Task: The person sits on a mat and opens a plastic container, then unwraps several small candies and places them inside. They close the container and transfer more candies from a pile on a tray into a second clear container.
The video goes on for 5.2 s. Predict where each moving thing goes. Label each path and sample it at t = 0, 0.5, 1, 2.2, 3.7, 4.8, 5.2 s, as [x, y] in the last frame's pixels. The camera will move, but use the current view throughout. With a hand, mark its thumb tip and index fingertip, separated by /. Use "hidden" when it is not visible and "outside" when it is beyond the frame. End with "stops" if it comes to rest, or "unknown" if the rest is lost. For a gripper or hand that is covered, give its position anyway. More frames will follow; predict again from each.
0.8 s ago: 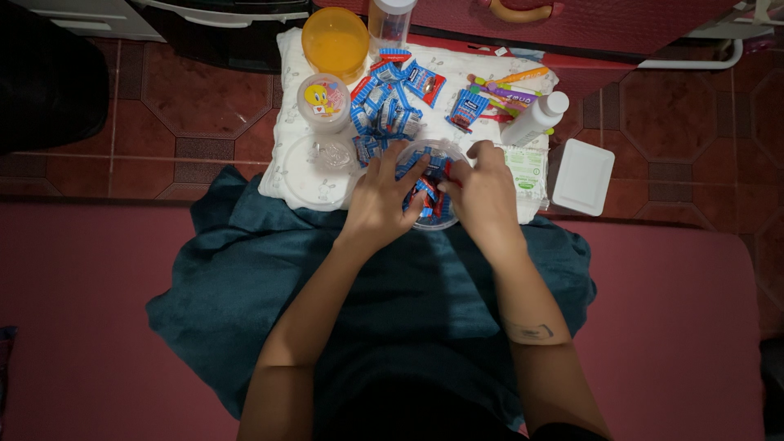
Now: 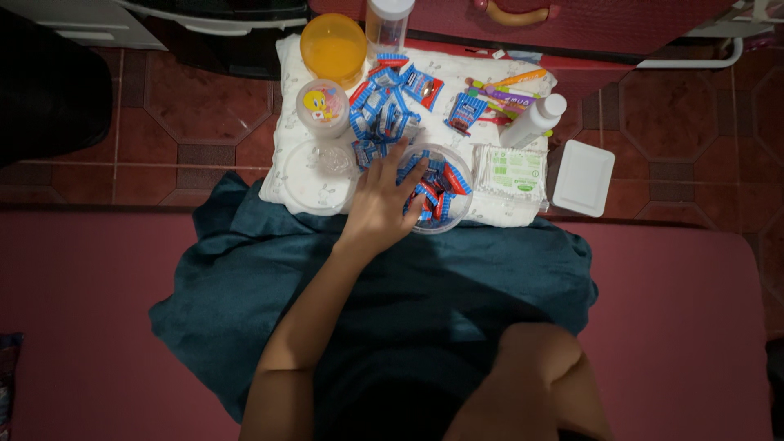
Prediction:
blue and red candy packet: [466, 113] [466, 113] [464, 109] [429, 204] hidden hidden hidden
blue and red candy packet: [369, 152] [369, 152] [369, 152] [369, 152] [369, 152] [380, 151] [423, 201]
round clear plastic lid: [318, 176] [318, 176] [318, 176] [318, 176] [318, 176] [309, 176] [301, 190]
left hand: [419, 197]/[424, 161] [418, 198]/[422, 161] [420, 200]/[424, 163] [411, 199]/[423, 162] [406, 201]/[421, 162] [366, 159]/[372, 131] [409, 213]/[412, 178]
right hand: [458, 314]/[459, 301] [468, 276]/[469, 269] [455, 136]/[461, 122] [443, 219]/[443, 214] [447, 238]/[437, 207] [436, 243]/[437, 199] [432, 240]/[436, 193]

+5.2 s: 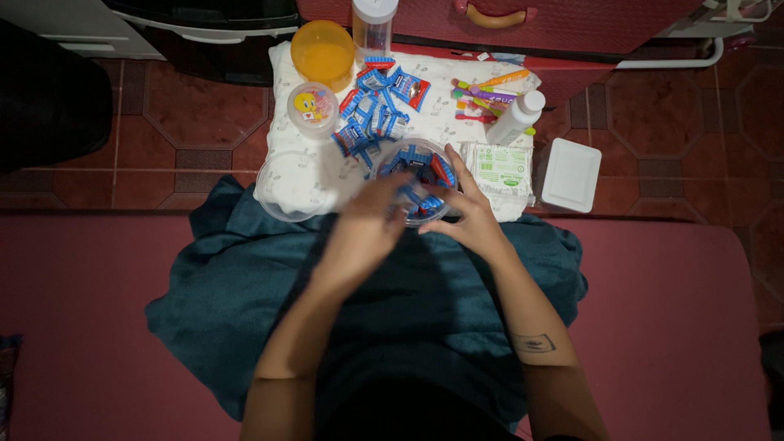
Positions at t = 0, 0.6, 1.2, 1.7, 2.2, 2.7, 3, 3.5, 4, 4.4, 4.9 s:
blue and red candy packet: [350, 140] [350, 140] [350, 140] [353, 135] [363, 159] [392, 186] [393, 180] hidden hidden hidden hidden
blue and red candy packet: hidden hidden hidden hidden [365, 110] [365, 110] [365, 110] [365, 110] [366, 105] [409, 153] [420, 170]
left hand: [396, 206]/[398, 172] [414, 217]/[414, 188] [410, 209]/[412, 180] [364, 146]/[356, 117] [366, 173]/[365, 141] [418, 212]/[397, 182] [413, 197]/[387, 184] [382, 146]/[380, 144] [370, 109]/[365, 96] [400, 161]/[414, 140] [411, 188]/[414, 184]
right hand: [421, 234]/[424, 188] [419, 233]/[427, 173] [417, 227]/[419, 198] [415, 231]/[420, 201] [415, 231]/[421, 201] [414, 228]/[420, 200] [412, 227]/[418, 198] [415, 220]/[395, 205] [411, 226]/[412, 198] stops

